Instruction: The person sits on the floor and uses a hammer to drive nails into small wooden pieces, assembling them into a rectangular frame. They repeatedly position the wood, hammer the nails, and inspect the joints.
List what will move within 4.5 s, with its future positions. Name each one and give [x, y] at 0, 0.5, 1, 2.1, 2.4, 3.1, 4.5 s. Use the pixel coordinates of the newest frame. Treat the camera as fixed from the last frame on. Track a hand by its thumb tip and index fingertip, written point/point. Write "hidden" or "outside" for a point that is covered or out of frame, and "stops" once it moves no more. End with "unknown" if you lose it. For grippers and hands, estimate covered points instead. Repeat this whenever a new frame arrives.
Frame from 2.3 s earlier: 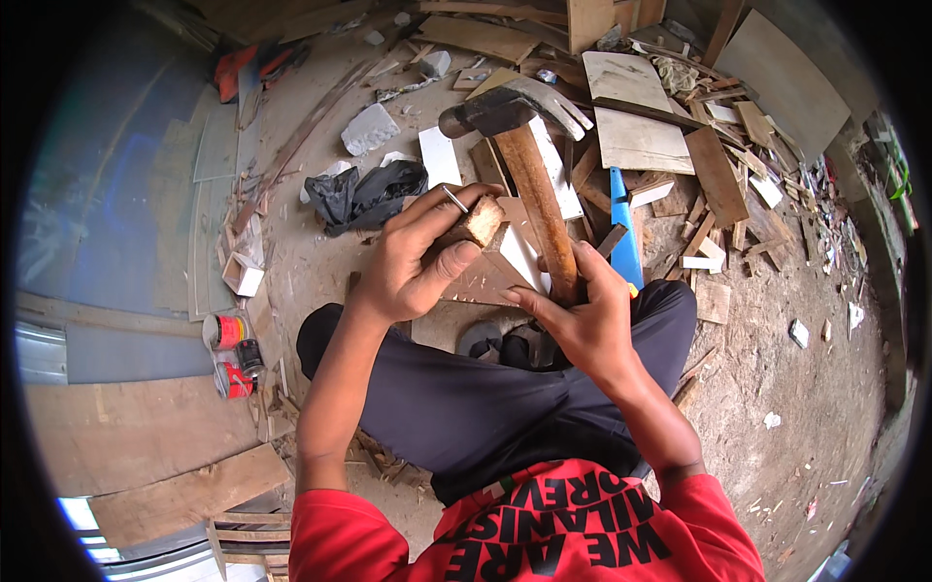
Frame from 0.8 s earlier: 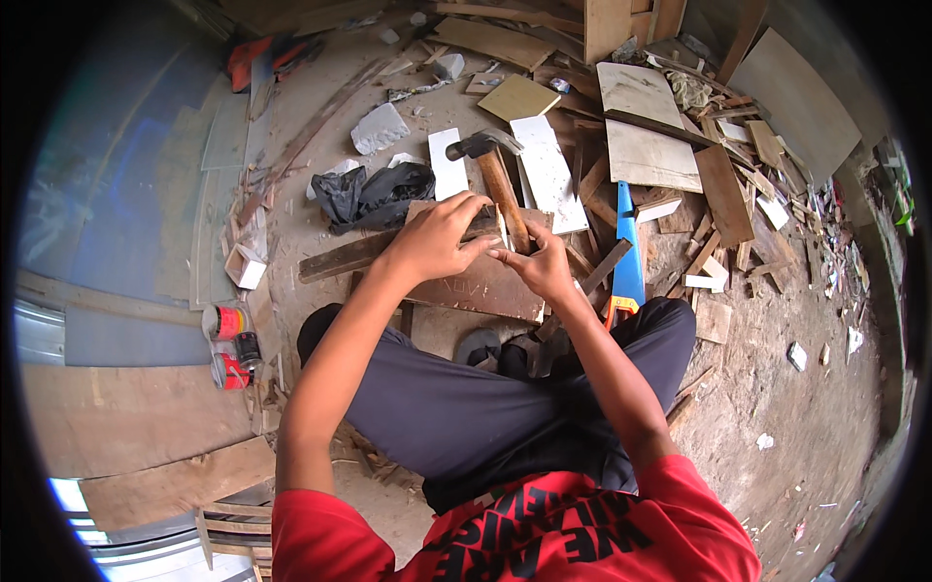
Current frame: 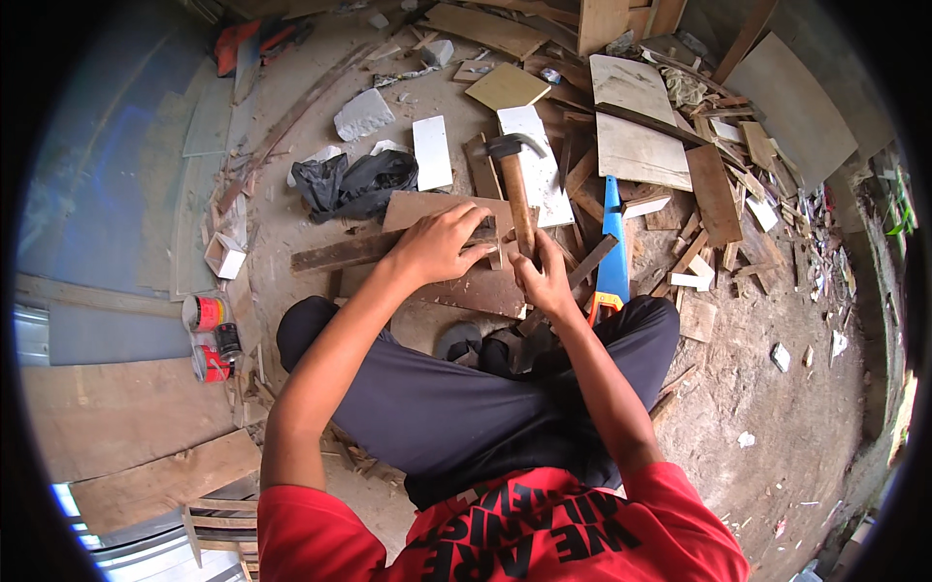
claw hammer with wooden handle: [515, 189] [527, 182] [539, 180] [552, 211] [557, 236] [538, 238] [548, 212]
left hand: [487, 247]/[483, 213] [489, 253]/[486, 219] [477, 262]/[462, 229] [467, 261]/[452, 236] stops
right hand: [504, 255]/[512, 239] [497, 239]/[512, 230] [503, 241]/[519, 230] [597, 295]/[605, 274] [597, 298]/[610, 290] [586, 311]/[590, 287] [586, 285]/[602, 293]

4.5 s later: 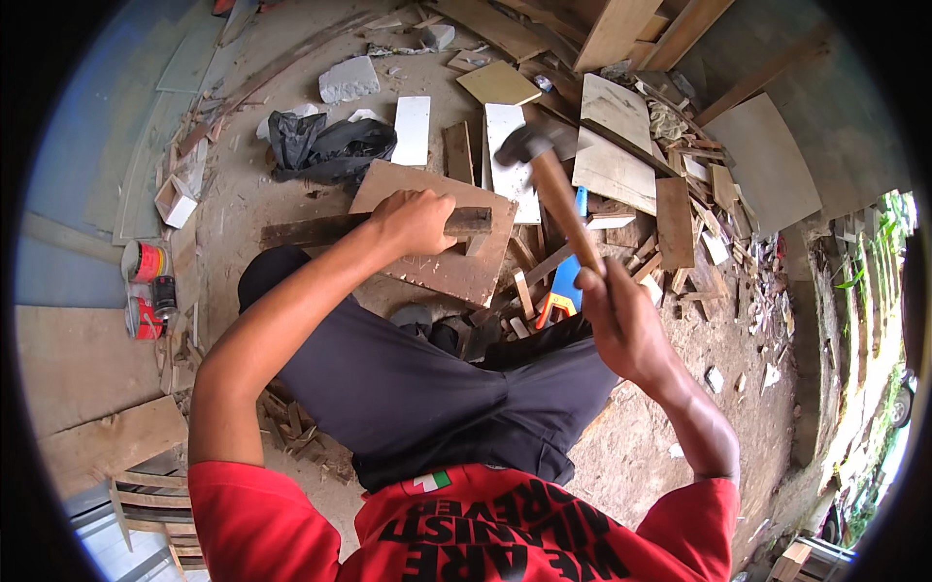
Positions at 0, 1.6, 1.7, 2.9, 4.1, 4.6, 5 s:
claw hammer with wooden handle: [561, 201] [532, 249] [535, 244] [526, 231] [652, 199] [571, 259] [519, 249]
L-shaped wooden frame with one white side: [466, 220] [465, 227] [465, 226] [465, 218] [480, 220] [442, 179] [398, 134]
left hand: [447, 242]/[436, 213] [444, 242]/[431, 218] [442, 242]/[429, 218] [445, 240]/[433, 219] [448, 236]/[438, 220] [422, 209]/[415, 192] [416, 157]/[408, 136]
right hand: [588, 273]/[595, 285] [570, 299]/[579, 293] [570, 296]/[579, 292] [562, 302]/[579, 306] [600, 274]/[594, 289] [579, 307]/[584, 314] [518, 287]/[526, 285]

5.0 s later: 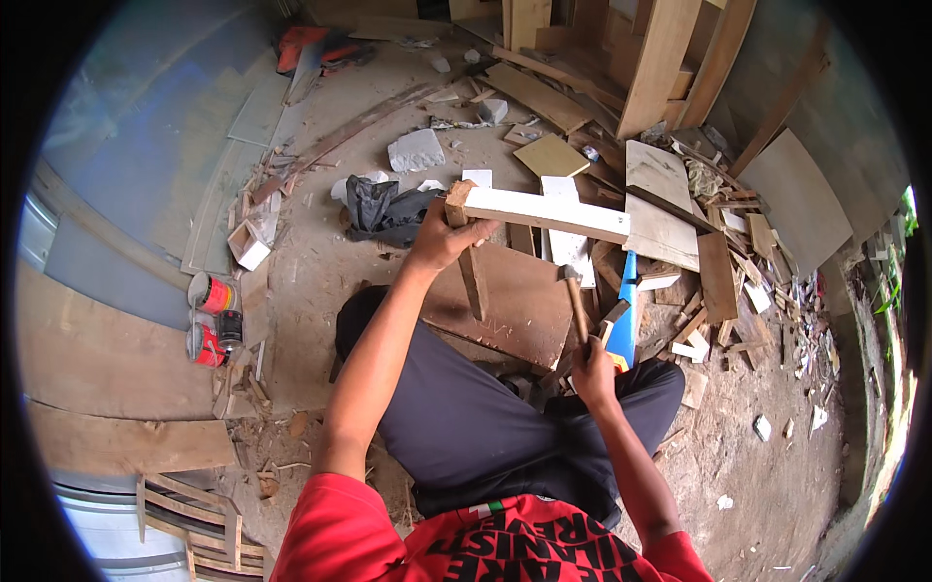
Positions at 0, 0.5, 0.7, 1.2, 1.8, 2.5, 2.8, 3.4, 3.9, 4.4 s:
claw hammer with wooden handle: [578, 308] [556, 318] [556, 318] [556, 318] [556, 318] [556, 318] [556, 318] [553, 312] [606, 313] [631, 281]
L-shaped wooden frame with one white side: [481, 207] [520, 214] [523, 216] [509, 219] [513, 216] [507, 208] [498, 190] [503, 180] [518, 175] [521, 239]
left hand: [496, 227]/[488, 209] [534, 237]/[523, 204] [537, 237]/[526, 205] [529, 238]/[517, 206] [536, 236]/[519, 209] [525, 223]/[507, 201] [495, 199]/[494, 191] [515, 215]/[507, 221] [500, 201]/[490, 182] [497, 257]/[488, 237]
right hand: [577, 344]/[584, 343] [639, 247]/[667, 214] [577, 244]/[595, 208] [559, 249]/[581, 215] [559, 256]/[585, 221] [549, 244]/[578, 216] [667, 132]/[640, 129] [552, 331]/[583, 313] [595, 345]/[596, 360] [628, 325]/[616, 345]

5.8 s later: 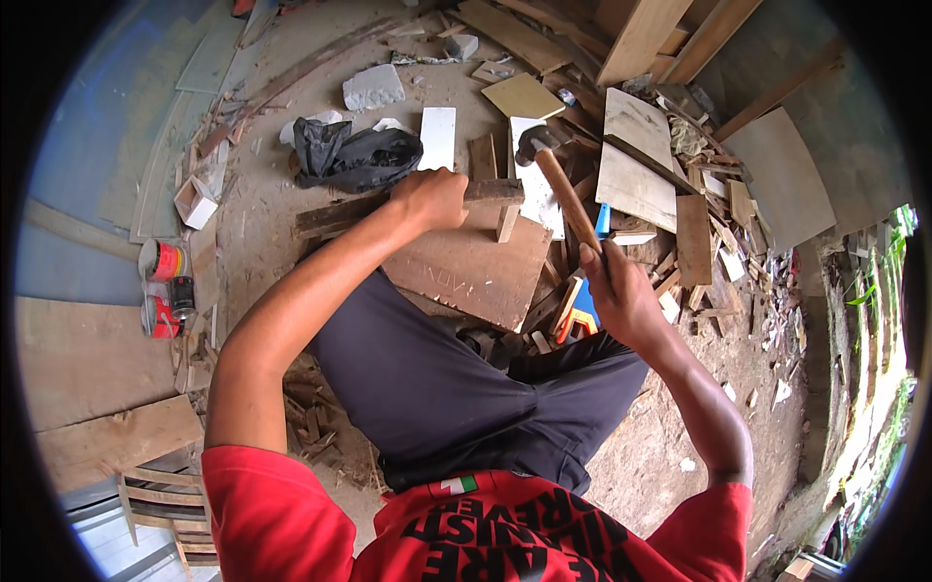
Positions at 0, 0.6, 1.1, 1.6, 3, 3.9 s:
claw hammer with wooden handle: [565, 195] [588, 214] [564, 198] [602, 212] [721, 168] [642, 156]
left hand: [457, 212]/[446, 193] [454, 216]/[443, 197] [458, 215]/[447, 197] [457, 214]/[445, 197] [459, 214]/[454, 203] [467, 223]/[460, 206]
right hand: [587, 256]/[597, 268] [607, 268]/[615, 272] [604, 257]/[612, 262] [621, 259]/[615, 286] [716, 250]/[656, 278] [685, 241]/[645, 287]

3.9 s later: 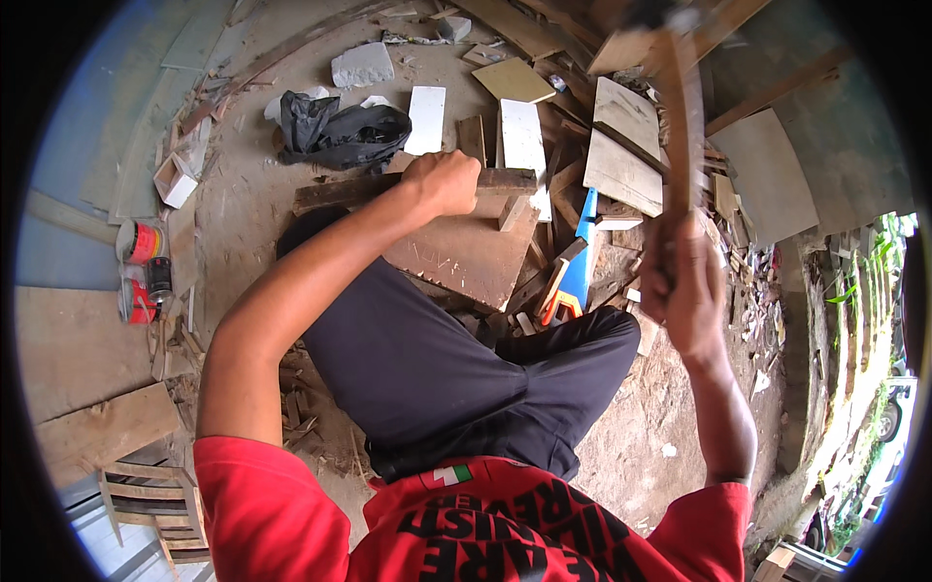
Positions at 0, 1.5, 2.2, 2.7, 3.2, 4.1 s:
claw hammer with wooden handle: [683, 124] [601, 214] [580, 227] [766, 152] [592, 212] [597, 216]
right hand: [697, 221]/[654, 265] [618, 284]/[599, 325] [608, 295]/[592, 339] [750, 240]/[687, 263] [611, 289]/[594, 326] [612, 283]/[596, 324]

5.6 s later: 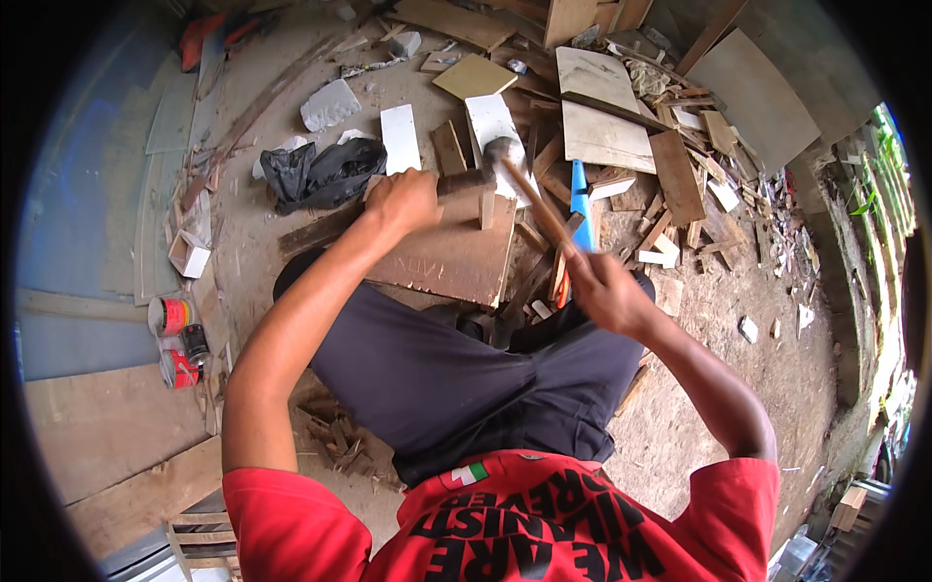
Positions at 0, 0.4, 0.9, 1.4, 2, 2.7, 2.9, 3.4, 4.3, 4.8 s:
claw hammer with wooden handle: [533, 199] [594, 202] [598, 230] [573, 260] [573, 260] [573, 260] [573, 260] [573, 260] [586, 233] [576, 232]
L-shaped wooden frame with one white side: [462, 185] [437, 155] [382, 118] [424, 143] [417, 140] [462, 108] [447, 104] [473, 104] [416, 134] [349, 153]
left hand: [426, 204]/[421, 193] [412, 181]/[404, 157] [411, 156]/[393, 158] [447, 164]/[437, 165] [440, 159]/[434, 167] [463, 137]/[470, 98] [538, 132]/[548, 97] [566, 139]/[571, 106] [464, 156]/[464, 105] [418, 147]/[407, 103]
right hand: [582, 244]/[585, 277] [607, 244]/[615, 264] [589, 244]/[608, 238] [496, 171]/[516, 122] [470, 157]/[486, 114] [543, 147]/[549, 107] [564, 150]/[581, 100] [670, 253]/[666, 257] [549, 230]/[564, 237] [551, 226]/[565, 228]

